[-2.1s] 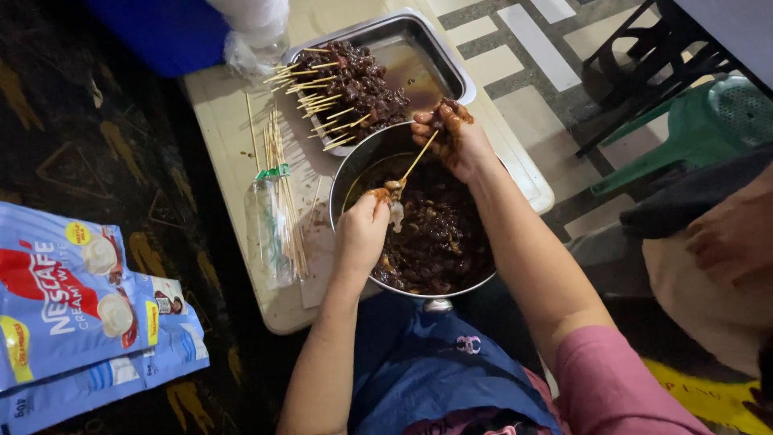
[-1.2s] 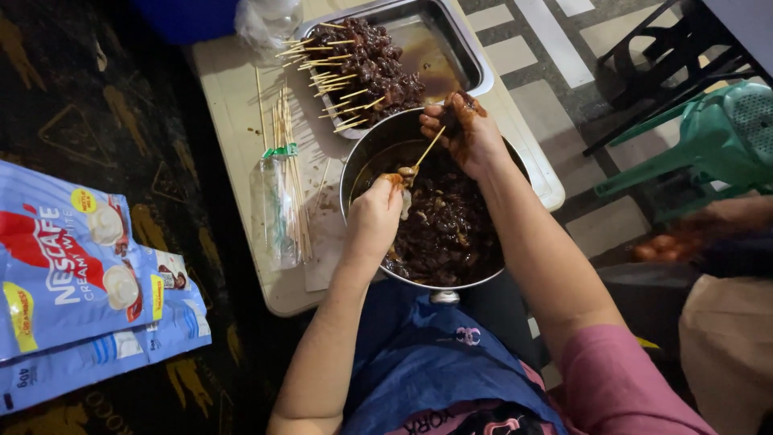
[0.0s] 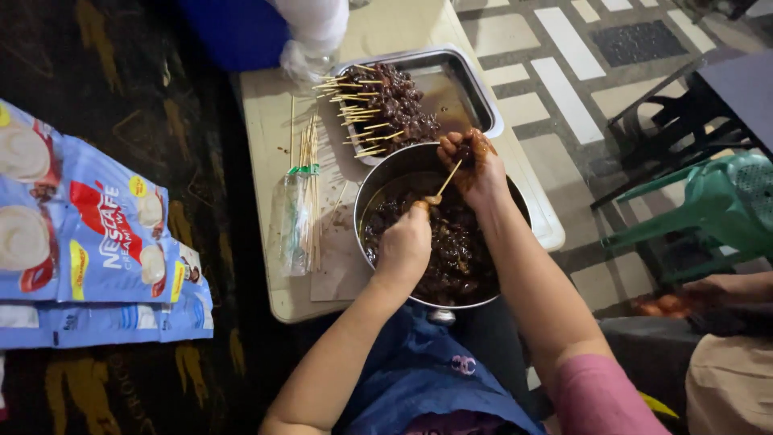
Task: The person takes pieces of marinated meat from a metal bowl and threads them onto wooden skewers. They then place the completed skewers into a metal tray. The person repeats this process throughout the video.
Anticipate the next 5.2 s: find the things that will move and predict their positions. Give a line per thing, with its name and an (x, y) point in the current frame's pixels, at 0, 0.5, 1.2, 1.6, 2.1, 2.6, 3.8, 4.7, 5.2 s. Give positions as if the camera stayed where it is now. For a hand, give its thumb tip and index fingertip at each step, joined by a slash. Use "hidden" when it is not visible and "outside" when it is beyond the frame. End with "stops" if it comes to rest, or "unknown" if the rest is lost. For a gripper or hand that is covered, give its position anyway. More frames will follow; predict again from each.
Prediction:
wooden skewer with meat: (443, 187) (452, 184) (457, 185) (455, 185) (456, 189) (453, 180) (398, 146) (402, 154) (406, 154)
dark marinated meat chunk: (464, 152) (466, 152) (469, 153) (468, 154) (472, 158) (474, 155) (398, 148) (401, 155) (405, 156)
left hand: (427, 215)/(422, 210) (434, 219)/(434, 209) (439, 220)/(439, 211) (439, 214)/(446, 210) (438, 221)/(439, 217) (434, 211)/(436, 198) (381, 183)/(390, 179) (383, 191)/(389, 186) (388, 188)/(396, 189)
right hand: (473, 130)/(467, 134) (470, 127)/(465, 134) (480, 126)/(471, 134) (481, 127)/(471, 134) (490, 125)/(478, 137) (494, 124)/(481, 138) (421, 260)/(428, 258) (431, 234)/(431, 205) (442, 222)/(448, 214)

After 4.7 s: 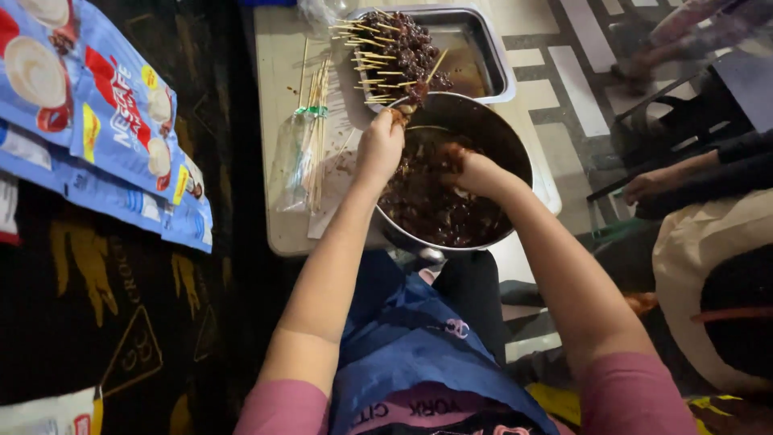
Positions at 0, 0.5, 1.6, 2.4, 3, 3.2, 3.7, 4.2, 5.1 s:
wooden skewer with meat: (418, 91) (423, 87) (429, 88) (428, 87) (459, 136) (457, 141) (459, 142) (455, 139) (460, 146)
dark marinated meat chunk: (417, 92) (422, 89) (427, 91) (427, 90) (458, 137) (456, 142) (456, 143) (452, 141) (457, 148)
left hand: (396, 126)/(401, 124) (401, 121)/(408, 124) (404, 124)/(408, 121) (406, 123)/(410, 128) (428, 168)/(428, 165) (428, 169)/(428, 167) (429, 171)/(428, 169) (426, 171)/(425, 166) (433, 176)/(431, 174)
right hand: (436, 182)/(439, 155) (447, 174)/(454, 168) (419, 156)/(418, 162) (393, 167)/(402, 171) (507, 87)/(499, 94) (510, 86)/(505, 94) (506, 84)/(498, 91) (520, 83)/(509, 87) (500, 85)/(489, 93)

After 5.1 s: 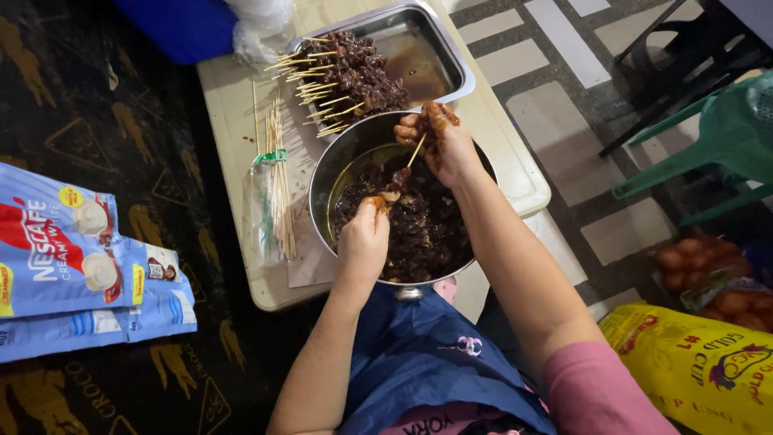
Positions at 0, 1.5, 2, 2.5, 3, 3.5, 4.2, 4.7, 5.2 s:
wooden skewer with meat: (402, 176) (359, 130) (369, 123) (369, 124) (370, 126) (370, 124) (409, 178) stops
dark marinated meat chunk: (400, 179) (357, 138) (367, 133) (367, 134) (369, 136) (368, 134) (402, 187) stops
reddish marinated meat piece: (428, 126) (360, 117) (371, 111) (371, 114) (374, 116) (373, 114) (412, 175) stops
left hand: (381, 215)/(381, 210) (346, 178)/(354, 172) (353, 173)/(363, 171) (354, 174)/(363, 173) (357, 174)/(367, 174) (357, 175)/(366, 172) (370, 226)/(373, 228) stops
right hand: (431, 102)/(424, 112) (393, 171)/(400, 139) (402, 246)/(411, 243) (416, 203)/(417, 203) (443, 181)/(447, 185) (424, 190)/(426, 192) (436, 127)/(429, 127) (434, 130)/(432, 128) (448, 116)/(448, 113)

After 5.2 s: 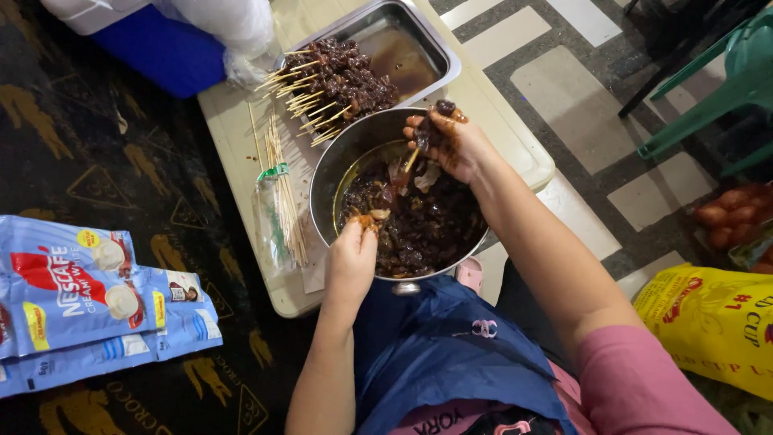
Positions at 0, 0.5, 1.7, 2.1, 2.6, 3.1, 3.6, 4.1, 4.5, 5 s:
wooden skewer with meat: (400, 180) (398, 178) (400, 176) (410, 170) (412, 170) (411, 171) (412, 169) (403, 159) (400, 156) (336, 80)
dark marinated meat chunk: (391, 192) (391, 188) (393, 188) (403, 181) (406, 184) (406, 183) (406, 182) (398, 174) (394, 171) hidden
reddish marinated meat piece: (402, 176) (399, 174) (403, 173) (412, 165) (415, 166) (415, 166) (415, 164) (405, 152) (400, 148) hidden
dark marinated meat strip: (432, 127) (429, 121) (420, 136) (431, 137) (432, 141) (428, 146) (429, 140) (410, 124) (406, 121) hidden
left hand: (368, 232)/(371, 235) (370, 228)/(370, 232) (378, 224)/(376, 231) (386, 221)/(386, 224) (389, 222)/(389, 223) (388, 217)/(392, 219) (390, 211)/(398, 212) (383, 206)/(388, 201) (383, 204)/(386, 198) (312, 115)/(314, 120)
right hand: (429, 110)/(430, 107) (415, 130)/(421, 118) (410, 132)/(409, 133) (435, 106)/(417, 109) (433, 112)/(423, 118) (426, 116)/(417, 125) (431, 109)/(416, 112) (415, 126)/(408, 116) (408, 141)/(404, 128) (419, 253)/(390, 218)

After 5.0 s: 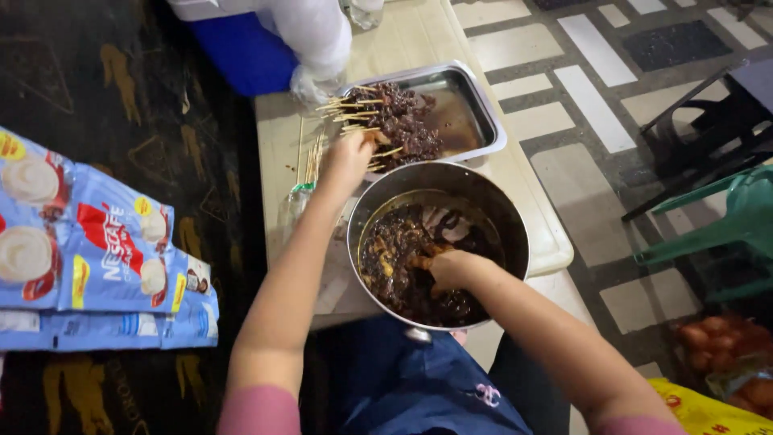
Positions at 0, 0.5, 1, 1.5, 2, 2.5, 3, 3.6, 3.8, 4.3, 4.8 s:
thin wooden skewer: (300, 149) (303, 148) (305, 148) (265, 117) (326, 139) (423, 175) (417, 165) (446, 211) (448, 214) stops
left hand: (375, 149)/(374, 153) (344, 104)/(344, 114) (304, 170)/(301, 171) (277, 144)/(276, 144) (377, 219)/(391, 210) (389, 233)/(395, 220) (384, 229)/(392, 216) (408, 250)/(416, 239) (408, 252)/(416, 241) (411, 255)/(420, 246) (413, 254)/(423, 243)
right hand: (435, 302)/(413, 261) (448, 274)/(437, 263) (471, 236)/(473, 226) (457, 248)/(460, 252) (405, 281)/(405, 283) (427, 241)/(429, 247) (435, 256)/(436, 254) (482, 168)/(473, 169) (488, 165)/(483, 167) (492, 162)/(488, 165) (493, 164)/(484, 172)

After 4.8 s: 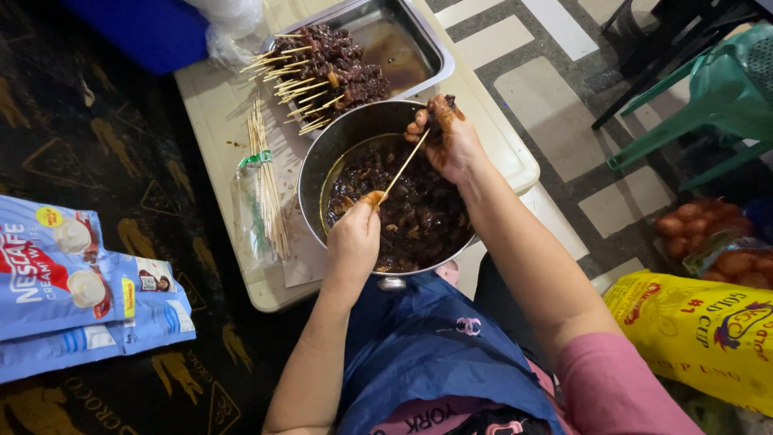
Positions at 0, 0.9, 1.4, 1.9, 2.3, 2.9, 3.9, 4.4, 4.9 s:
thin wooden skewer: (405, 166) (403, 171) (405, 173) (406, 170) (405, 163) (402, 165) (345, 122) (362, 128) (390, 150)
dark marinated meat chunk: (438, 117) (427, 122) (427, 127) (425, 122) (422, 122) (415, 125) (338, 164) (354, 163) (373, 182)
small marinated meat piece: hidden hidden hidden hidden hidden hidden hidden (424, 121) (417, 104)
left hand: (373, 211)/(382, 197) (379, 214)/(386, 201) (383, 214)/(388, 199) (384, 212)/(392, 196) (383, 204)/(384, 193) (386, 200)/(401, 186) (329, 182)/(334, 175) (341, 185)/(346, 175) (358, 202)/(361, 195)
right hand: (438, 96)/(431, 107) (426, 101)/(413, 111) (434, 97)/(423, 106) (432, 100)/(421, 106) (431, 100)/(418, 109) (419, 99)/(411, 114) (405, 184)/(398, 181) (431, 126)/(419, 122) (419, 97)/(419, 79)

